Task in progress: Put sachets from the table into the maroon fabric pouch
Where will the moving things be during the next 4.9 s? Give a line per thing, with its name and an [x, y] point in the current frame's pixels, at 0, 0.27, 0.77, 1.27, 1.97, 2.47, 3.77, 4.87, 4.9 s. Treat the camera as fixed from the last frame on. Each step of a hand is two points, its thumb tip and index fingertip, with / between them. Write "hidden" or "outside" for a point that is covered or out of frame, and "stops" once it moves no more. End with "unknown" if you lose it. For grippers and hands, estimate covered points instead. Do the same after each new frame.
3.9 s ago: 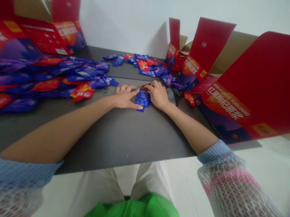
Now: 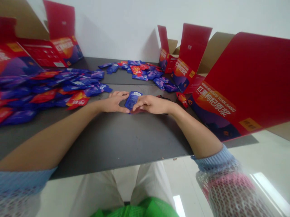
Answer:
maroon and grey fabric pouch: [156, 99] [157, 100] [157, 102] [137, 91] [153, 95] [154, 85] [159, 99] [156, 94] [156, 94]
left hand: [131, 112]/[132, 95] [130, 112]/[133, 96] [128, 110]/[131, 96] [132, 98]/[129, 94] [135, 105]/[131, 99] [126, 100]/[126, 99] [122, 100]/[126, 101] [63, 75]/[71, 72] [55, 69]/[64, 67]
right hand: [141, 108]/[132, 112] [138, 102]/[130, 101] [136, 112]/[128, 116] [136, 97]/[135, 101] [131, 107]/[130, 92] [157, 85]/[152, 83] [134, 107]/[134, 103] [140, 99]/[141, 98] [140, 99]/[141, 98]

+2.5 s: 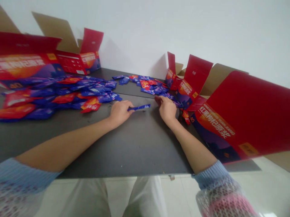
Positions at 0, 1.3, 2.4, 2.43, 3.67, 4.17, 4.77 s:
maroon and grey fabric pouch: [160, 101] [163, 114] [162, 109] [162, 108] [163, 114] [160, 113] [162, 115]
left hand: [133, 111]/[133, 109] [130, 110]/[133, 111] [88, 84]/[94, 82] [83, 79]/[89, 77] [99, 80]/[99, 81] [146, 93]/[145, 89] [144, 99]/[143, 93]
right hand: [163, 101]/[158, 98] [140, 118]/[141, 114] [147, 111]/[147, 110] [147, 111]/[147, 110] [143, 111]/[143, 111] [141, 114]/[141, 112] [142, 114]/[142, 113]

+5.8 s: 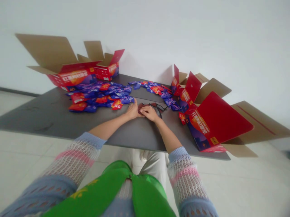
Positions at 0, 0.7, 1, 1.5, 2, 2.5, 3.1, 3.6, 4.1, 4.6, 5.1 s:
maroon and grey fabric pouch: [152, 108] [153, 108] [155, 108] [164, 111] [161, 112] [155, 114] [164, 113] [157, 111] [167, 112] [162, 110] [156, 110]
left hand: [144, 116]/[136, 98] [139, 115]/[139, 96] [141, 116]/[140, 97] [141, 115]/[140, 98] [143, 117]/[138, 99] [141, 117]/[141, 100] [142, 117]/[141, 99] [142, 117]/[141, 100] [142, 117]/[142, 102] [142, 117]/[141, 101] [142, 118]/[143, 104]
right hand: [140, 111]/[139, 112] [138, 108]/[136, 108] [144, 111]/[141, 112] [150, 108]/[147, 108] [146, 109]/[145, 107] [140, 113]/[139, 110] [151, 107]/[150, 106] [143, 111]/[140, 111] [154, 112]/[150, 113] [148, 110]/[146, 108] [142, 114]/[139, 115]

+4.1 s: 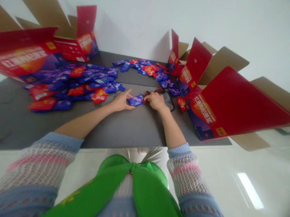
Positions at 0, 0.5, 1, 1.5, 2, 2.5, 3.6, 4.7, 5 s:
maroon and grey fabric pouch: [164, 99] [158, 97] [150, 97] [153, 97] [155, 98] [169, 99] [166, 100] [169, 101] [159, 99]
blue sachet: [135, 101] [134, 102] [130, 101] [132, 101] [133, 102] [139, 100] stops
left hand: [134, 108]/[133, 88] [135, 108]/[131, 87] [134, 108]/[134, 91] [135, 109]/[135, 92] [135, 109]/[137, 97] [135, 107]/[136, 96] [135, 107]/[135, 95] [136, 105]/[136, 100] [136, 104]/[136, 101]
right hand: [149, 100]/[144, 101] [140, 99]/[138, 96] [134, 104]/[131, 106] [137, 105]/[134, 106] [140, 106]/[137, 107] [151, 95]/[150, 93] [153, 92]/[148, 91] [158, 92]/[153, 90] [143, 95]/[139, 96]

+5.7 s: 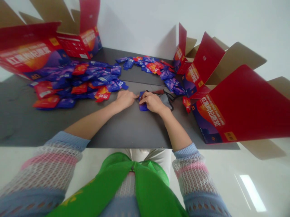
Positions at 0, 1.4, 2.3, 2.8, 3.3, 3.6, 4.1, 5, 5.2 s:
maroon and grey fabric pouch: [162, 99] [172, 103] [166, 99] [167, 100] [164, 98] [164, 99] [162, 100] [179, 102] [177, 105]
blue sachet: [143, 102] [145, 105] [146, 106] [146, 106] [147, 107] [147, 106] [145, 107] [146, 106] [148, 106]
left hand: [134, 98]/[138, 97] [129, 102]/[143, 98] [129, 99]/[141, 99] [128, 99]/[141, 100] [129, 99]/[141, 100] [129, 100]/[142, 100] [129, 100]/[140, 101] [135, 102]/[142, 96] [147, 113]/[144, 94]
right hand: [146, 103]/[139, 105] [157, 112]/[150, 112] [150, 102]/[144, 101] [156, 109]/[150, 110] [148, 103]/[144, 103] [153, 111]/[147, 113] [143, 100]/[138, 101] [163, 109]/[158, 108] [158, 106]/[153, 105]

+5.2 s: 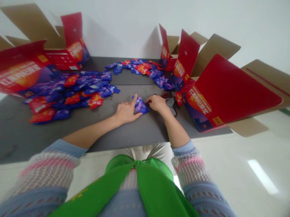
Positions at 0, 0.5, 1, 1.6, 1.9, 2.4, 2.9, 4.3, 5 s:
maroon and grey fabric pouch: [168, 101] [151, 107] [149, 101] [147, 99] [145, 96] [157, 95] [153, 98] [147, 100] [147, 98]
blue sachet: [140, 105] [129, 100] [127, 102] [127, 96] [127, 98] [131, 98] [130, 98] [129, 98] [127, 98]
left hand: [140, 112]/[135, 95] [131, 102]/[131, 97] [127, 94]/[131, 98] [122, 88]/[133, 90] [123, 90]/[133, 93] [122, 93]/[130, 94] [122, 92]/[130, 93] [121, 89]/[133, 90] [127, 95]/[134, 94]
right hand: [150, 104]/[146, 104] [135, 101]/[132, 100] [128, 101]/[128, 99] [129, 100]/[127, 97] [130, 105]/[124, 105] [143, 102]/[138, 102] [135, 97]/[134, 95] [130, 98]/[127, 97] [131, 107]/[126, 110]

